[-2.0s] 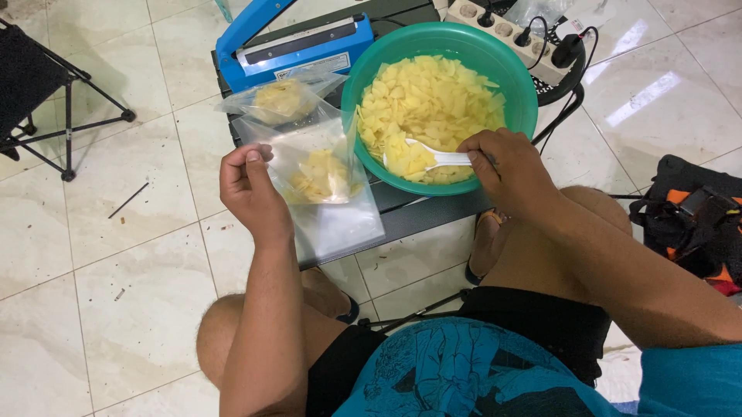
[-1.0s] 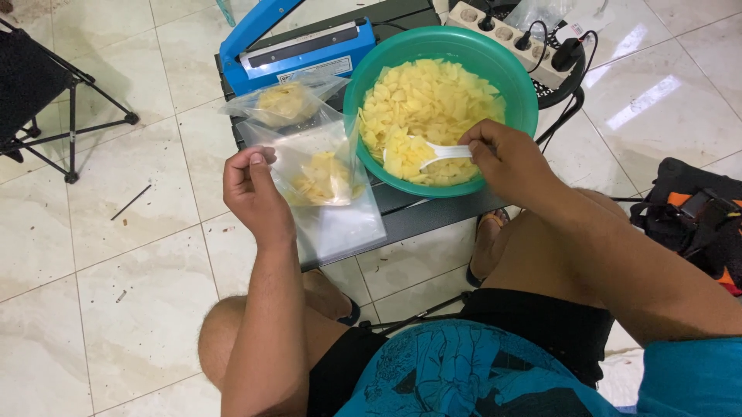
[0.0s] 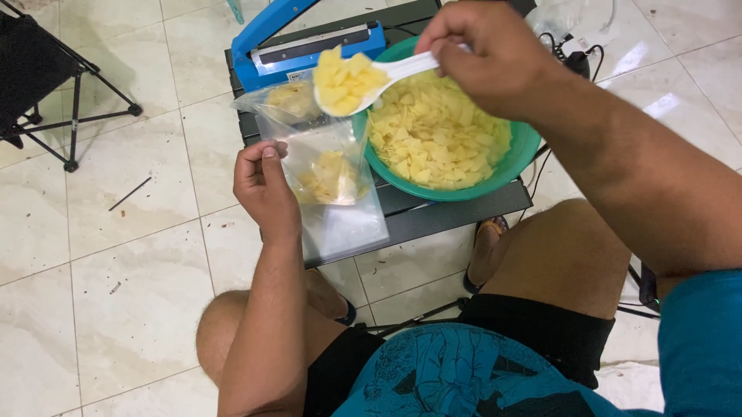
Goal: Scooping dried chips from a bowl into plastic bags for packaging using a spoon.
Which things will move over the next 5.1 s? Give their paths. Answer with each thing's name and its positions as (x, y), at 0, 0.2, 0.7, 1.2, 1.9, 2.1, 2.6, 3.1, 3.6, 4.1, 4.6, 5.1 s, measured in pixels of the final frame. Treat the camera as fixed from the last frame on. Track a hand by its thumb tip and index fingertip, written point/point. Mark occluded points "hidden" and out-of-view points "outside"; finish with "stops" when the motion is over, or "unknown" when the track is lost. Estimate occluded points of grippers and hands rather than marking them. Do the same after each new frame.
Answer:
white plastic spoon: (377, 76) (355, 93) (337, 125) (498, 95) (491, 128) (491, 128) (491, 128) (491, 128) (491, 128) (489, 127) (503, 87) (443, 116)
clear plastic bag of chips: (326, 166) (326, 166) (326, 167) (328, 165) (321, 164) (313, 150) (308, 151) (308, 146) (316, 156) (326, 156) stops
left hand: (267, 151)/(275, 147) (267, 152)/(276, 147) (269, 152)/(277, 148) (270, 152)/(283, 152) (257, 150)/(271, 156) (229, 149)/(245, 153) (231, 149)/(246, 156) (233, 145)/(242, 143) (250, 144)/(260, 144) (279, 144)/(288, 145) (273, 153)/(282, 152) (273, 152)/(284, 150)
right hand: (433, 47)/(420, 60) (403, 59)/(394, 71) (370, 103)/(373, 110) (551, 89)/(542, 95) (355, 137)/(351, 133) (365, 105)/(369, 107) (354, 106)/(363, 107) (354, 96)/(359, 100) (367, 118)/(366, 111) (520, 132)/(528, 126) (570, 97)/(552, 98) (463, 110)/(458, 118)

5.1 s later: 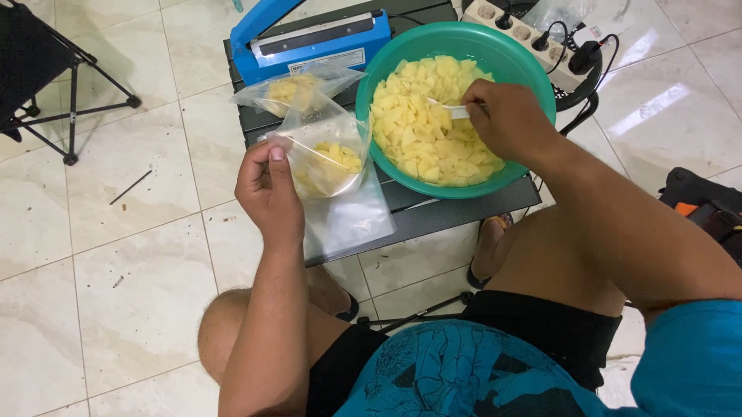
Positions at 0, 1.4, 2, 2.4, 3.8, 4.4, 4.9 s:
white plastic spoon: (452, 111) (461, 149) (453, 153) (454, 155) (289, 149) (356, 136) (493, 139)
right hand: (471, 103)/(466, 111) (482, 140)/(473, 143) (481, 142)/(472, 146) (484, 144)/(473, 148) (356, 105)/(369, 114) (409, 106)/(397, 99) (530, 124)/(526, 123)

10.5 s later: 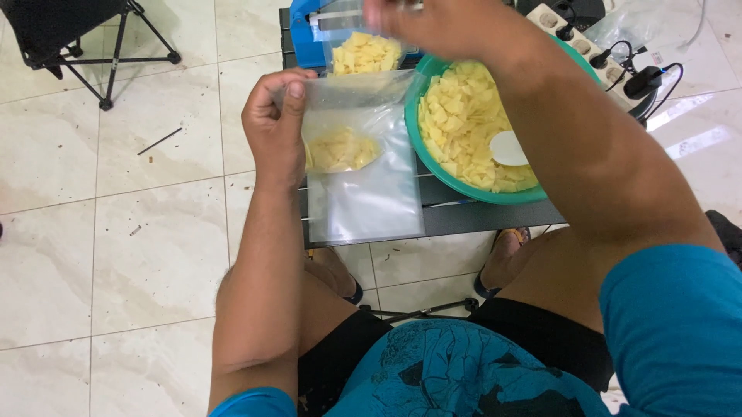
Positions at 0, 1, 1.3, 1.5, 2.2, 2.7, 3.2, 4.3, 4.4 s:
white plastic spoon: (515, 149) (515, 149) (515, 149) (515, 149) (555, 128) (499, 140) (505, 154) (499, 155) (497, 152)
clear plastic bag of chips: (348, 131) (362, 129) (365, 127) (368, 130) (376, 144) (384, 125) (379, 134) stops
left hand: (299, 82)/(306, 83) (319, 122)/(322, 107) (317, 119)/(321, 113) (321, 126)/(322, 126) (348, 137)/(350, 141) (345, 112)/(352, 111) (335, 133)/(337, 131) stops
right hand: (365, 23)/(372, 4) (402, 117)/(393, 111) (503, 98)/(500, 90) (571, 143)/(581, 129) (578, 125)/(584, 150) (511, 142)/(511, 146) (509, 163)/(507, 163) (510, 156)/(504, 156) (512, 153)/(502, 154)

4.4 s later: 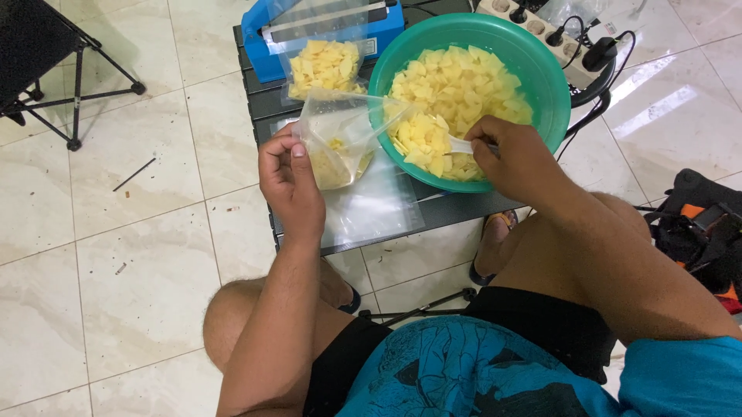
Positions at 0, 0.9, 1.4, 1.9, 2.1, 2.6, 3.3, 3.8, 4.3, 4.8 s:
white plastic spoon: (456, 145) (481, 105) (417, 80) (343, 116) (353, 114) (474, 81) (447, 128) (448, 144) (450, 145) (458, 137)
right hand: (478, 142)/(469, 144) (516, 100)/(509, 104) (451, 63)/(444, 72) (396, 94)/(385, 100) (408, 95)/(390, 92) (515, 75)/(509, 78) (465, 121)/(459, 119) (473, 147)/(469, 148) (481, 144)/(473, 144) (497, 135)/(487, 132)

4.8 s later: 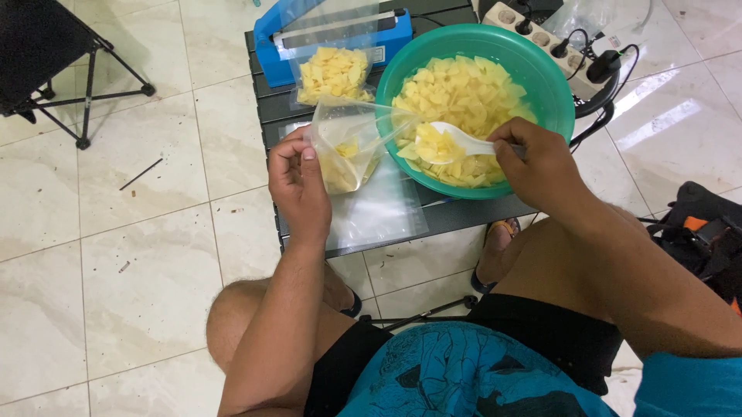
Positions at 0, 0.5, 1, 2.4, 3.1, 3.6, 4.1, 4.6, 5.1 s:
white plastic spoon: (464, 144) (469, 161) (469, 160) (386, 105) (495, 87) (529, 142) stops
clear plastic bag of chips: (349, 147) (348, 147) (349, 147) (348, 151) (352, 147) (342, 144) (327, 122) (436, 86) (603, 96)
left hand: (302, 148)/(306, 148) (304, 148)/(307, 147) (303, 147)/(306, 148) (306, 149)/(309, 143) (329, 151)/(304, 126) (299, 131)/(300, 134) (249, 87)/(260, 94) (335, 23)/(338, 45) (350, 161)/(345, 153)
right hand: (501, 142)/(492, 140) (500, 158)/(493, 158) (496, 162)/(492, 160) (425, 93)/(418, 93) (537, 83)/(527, 88) (394, 134)/(390, 93) (363, 91)/(352, 47) (506, 38)/(479, 53) (728, 49)/(671, 58)

